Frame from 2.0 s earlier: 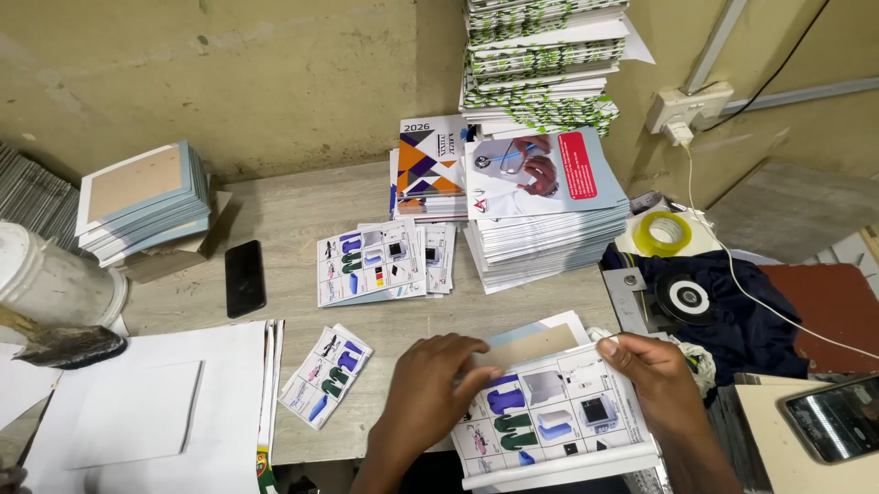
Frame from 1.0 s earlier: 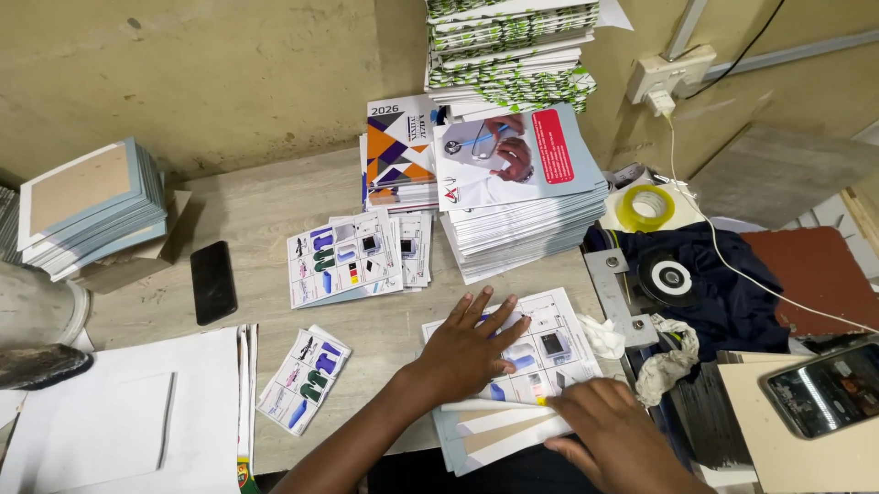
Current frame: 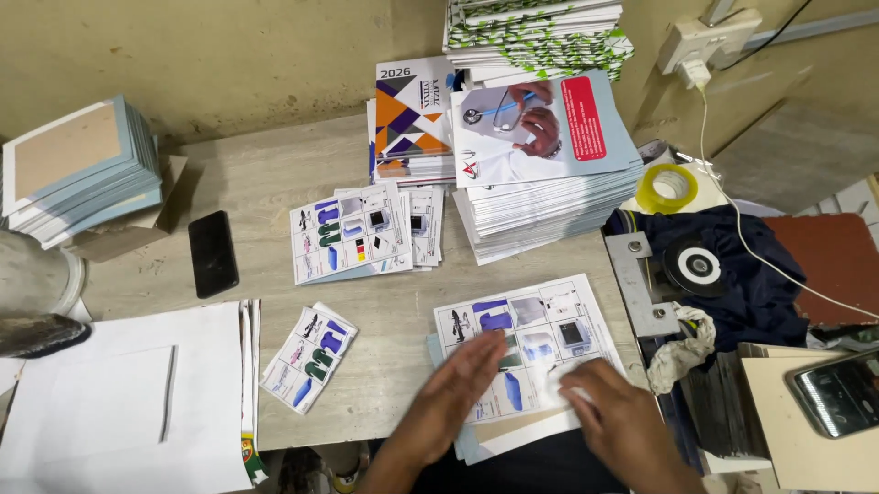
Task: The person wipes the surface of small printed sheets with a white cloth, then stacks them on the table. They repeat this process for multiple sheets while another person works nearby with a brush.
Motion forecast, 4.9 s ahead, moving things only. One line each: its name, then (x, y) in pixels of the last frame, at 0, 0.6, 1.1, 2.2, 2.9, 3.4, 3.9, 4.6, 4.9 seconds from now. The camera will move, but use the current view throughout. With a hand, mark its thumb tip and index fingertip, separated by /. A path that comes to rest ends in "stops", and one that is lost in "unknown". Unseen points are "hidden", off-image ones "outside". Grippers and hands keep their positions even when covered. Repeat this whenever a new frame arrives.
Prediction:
white cloth: (566, 384) (543, 375) (591, 350) (379, 322) (398, 326) (396, 357) (488, 363) (630, 370) (682, 355)
left hand: (493, 355)/(502, 333) (453, 340)/(476, 318) (568, 448)/(544, 359) (569, 449)/(545, 361) (559, 452)/(540, 364) (556, 455)/(536, 372) (460, 325)/(479, 319) (465, 289)/(461, 305) (532, 379)/(495, 315)
right hand: (564, 398)/(557, 386) (559, 380)/(554, 373) (603, 352)/(602, 351) (427, 316)/(421, 327) (447, 326)/(453, 344) (476, 365)/(468, 366) (517, 355)/(510, 355) (638, 351)/(640, 353) (723, 342)/(724, 332)

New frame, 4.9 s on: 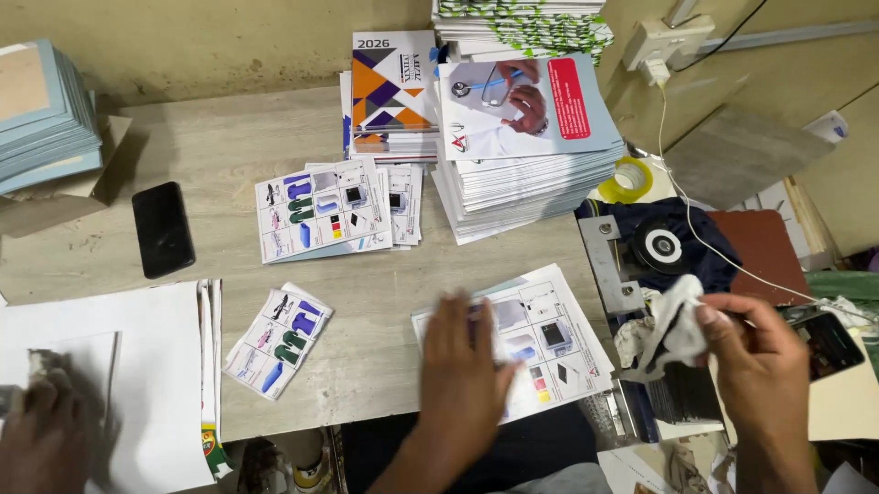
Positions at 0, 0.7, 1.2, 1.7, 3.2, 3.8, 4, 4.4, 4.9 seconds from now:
printed product sheet with AMSL cover backing: (519, 346) (509, 352) (509, 340) (522, 351) (513, 341) (323, 233) (269, 175) (325, 197) (329, 191)
white cloth: (673, 327) (426, 303) (399, 371) (582, 286) hidden hidden hidden hidden hidden
left hand: (523, 361)/(486, 298) (543, 385)/(546, 353) (559, 392)/(543, 345) (443, 312)/(414, 278) (429, 331)/(407, 291) (234, 248)/(208, 217) (201, 210)/(189, 185) (277, 188)/(262, 193) (271, 181)/(255, 195)
right hand: (703, 316)/(702, 308) (428, 318)/(421, 310) (410, 382)/(407, 389) (587, 279)/(579, 277) (578, 289)/(579, 289) (386, 203)/(388, 223) (349, 187)/(312, 171) (401, 191)/(421, 173) (386, 199)/(399, 204)

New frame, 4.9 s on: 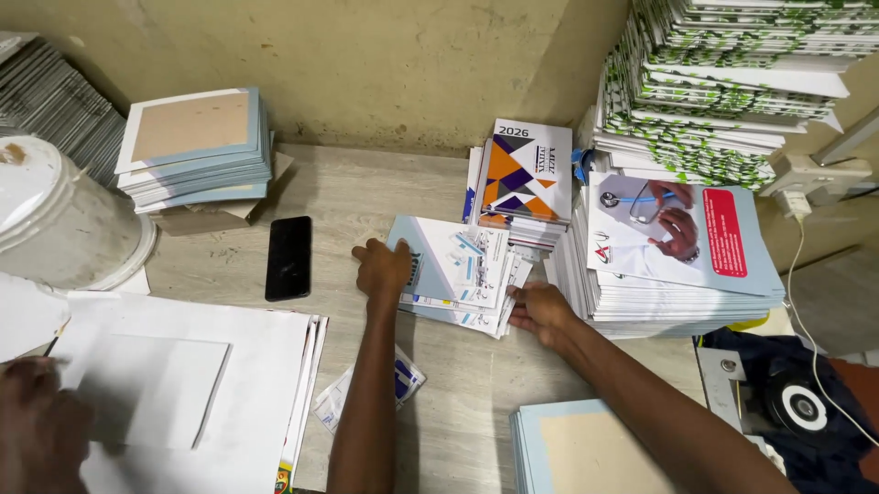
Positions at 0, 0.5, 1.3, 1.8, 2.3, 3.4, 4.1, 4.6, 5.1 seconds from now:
printed product sheet with AMSL cover backing: (446, 261) (443, 257) (460, 266) (461, 257) (465, 281) stops
printed product sheet: (394, 381) (394, 381) (394, 381) (394, 381) (394, 381) (394, 381) (394, 381) (394, 381) (375, 399)
left hand: (400, 243)/(379, 250) (395, 241)/(382, 251) (415, 238)/(394, 246) (413, 244)/(414, 234) (420, 287)/(408, 269) (456, 249)/(417, 235) (437, 203)/(404, 179) (460, 239)/(434, 221) (347, 342)/(364, 326)
right hand: (506, 285)/(513, 289) (514, 278)/(507, 282) (496, 264)/(508, 271) (495, 274)/(513, 253) (509, 281)/(519, 251) (483, 295)/(505, 292) (480, 244)/(480, 252) (466, 231)/(478, 243) (693, 434)/(675, 455)

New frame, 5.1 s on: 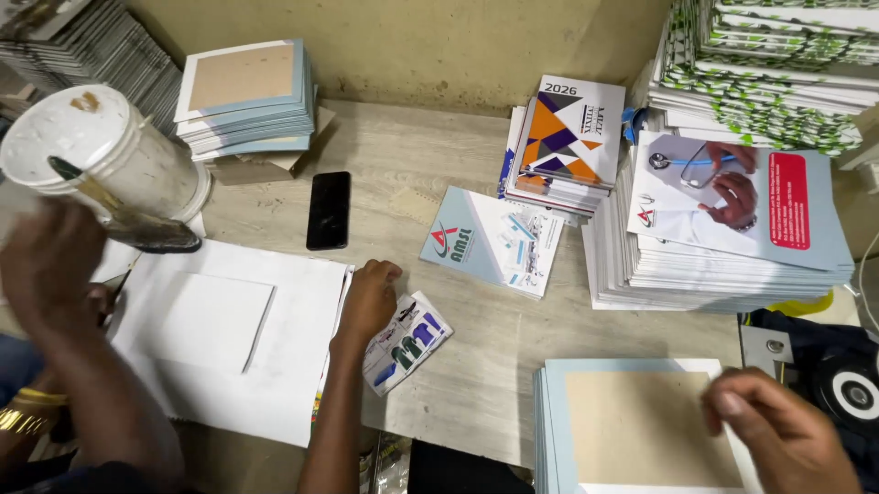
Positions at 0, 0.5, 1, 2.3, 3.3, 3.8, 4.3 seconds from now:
printed product sheet: (405, 342) (475, 402) outside (675, 461) (687, 491) outside outside
left hand: (382, 289)/(399, 275) (438, 347)/(445, 347) outside (559, 368)/(554, 395) (585, 413)/(583, 394) (575, 428)/(575, 406) (569, 444)/(571, 425)
right hand: (723, 398)/(702, 417) outside/(742, 475) outside (728, 384)/(734, 401) (766, 427)/(745, 426) (814, 469)/(793, 482) outside

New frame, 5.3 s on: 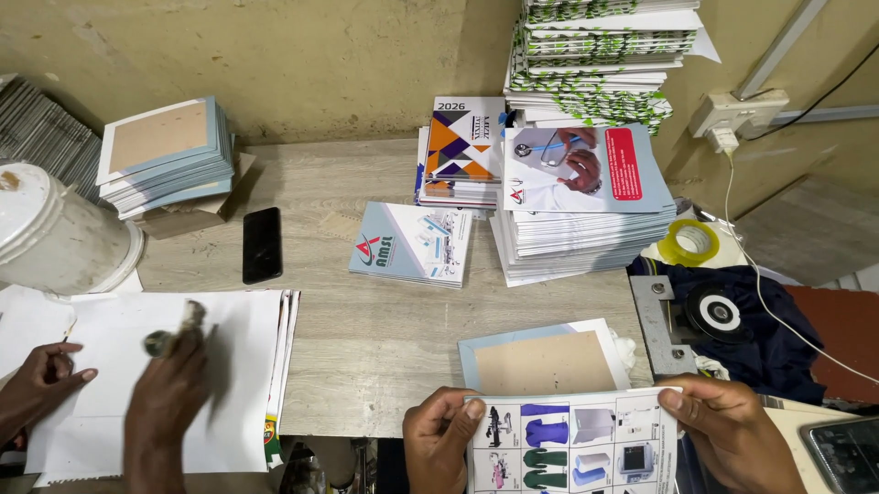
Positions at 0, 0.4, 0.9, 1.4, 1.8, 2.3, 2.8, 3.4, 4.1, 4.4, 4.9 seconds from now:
white cloth: (624, 351) (624, 351) (624, 351) (624, 351) (624, 351) (624, 351) (624, 351) (624, 351) (615, 424) (636, 353) (609, 326)
printed product sheet: (571, 450) (560, 453) (557, 456) (561, 449) (561, 448) (558, 442) (570, 390) (560, 389) stops
left hand: (479, 401)/(484, 410) (471, 402)/(478, 409) (464, 403)/(473, 406) (467, 403)/(474, 406) (468, 402)/(475, 404) (465, 383)/(480, 387) (595, 403)/(578, 344) (609, 448)/(565, 370) (565, 463)/(515, 382) (623, 460)/(569, 373) (619, 459)/(581, 364)
right hand: (666, 390)/(642, 392) (647, 395)/(634, 412) (649, 399)/(637, 413) (651, 391)/(650, 418) (649, 384)/(648, 417) (643, 374)/(625, 389) (622, 351)/(638, 340) (638, 426)/(639, 461) (611, 449)/(619, 425) (613, 365)/(630, 380) (608, 334)/(620, 363)

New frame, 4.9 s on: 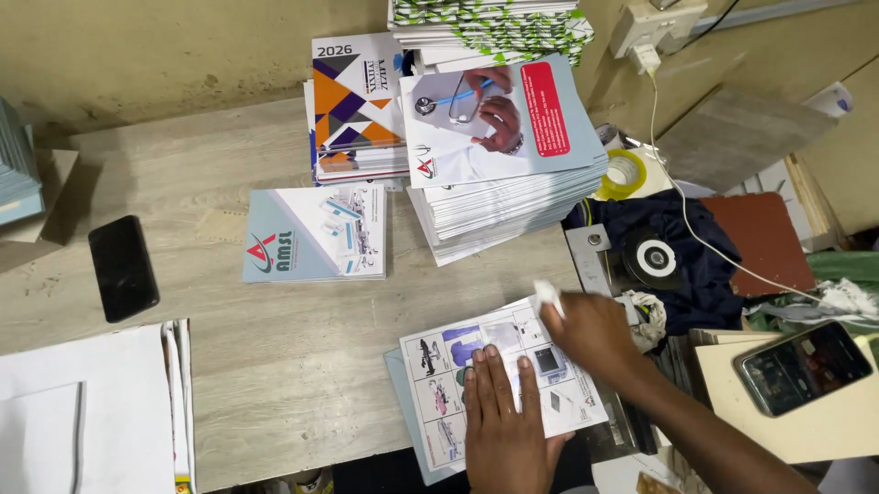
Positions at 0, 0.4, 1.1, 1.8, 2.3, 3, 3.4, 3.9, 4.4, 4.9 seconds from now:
white cloth: (549, 298) (586, 383) (413, 382) (441, 424) (411, 412) (589, 326) (595, 383) (638, 367) (444, 343) (399, 344)
left hand: (574, 436)/(524, 356) (573, 439)/(541, 360) (569, 451)/(566, 390) (412, 323)/(414, 358) (415, 327)/(408, 364) (426, 333)/(424, 330) (565, 437)/(514, 363) (563, 443)/(520, 367) (530, 440)/(544, 441) (536, 454)/(551, 423)
right hand: (549, 304)/(565, 333) (584, 410)/(612, 416) (422, 445)/(440, 432) (435, 468)/(436, 448) (435, 440)/(438, 419) (588, 347)/(601, 358) (576, 390)/(597, 347) (637, 390)/(640, 350) (446, 353)/(464, 363) (414, 331)/(428, 349)

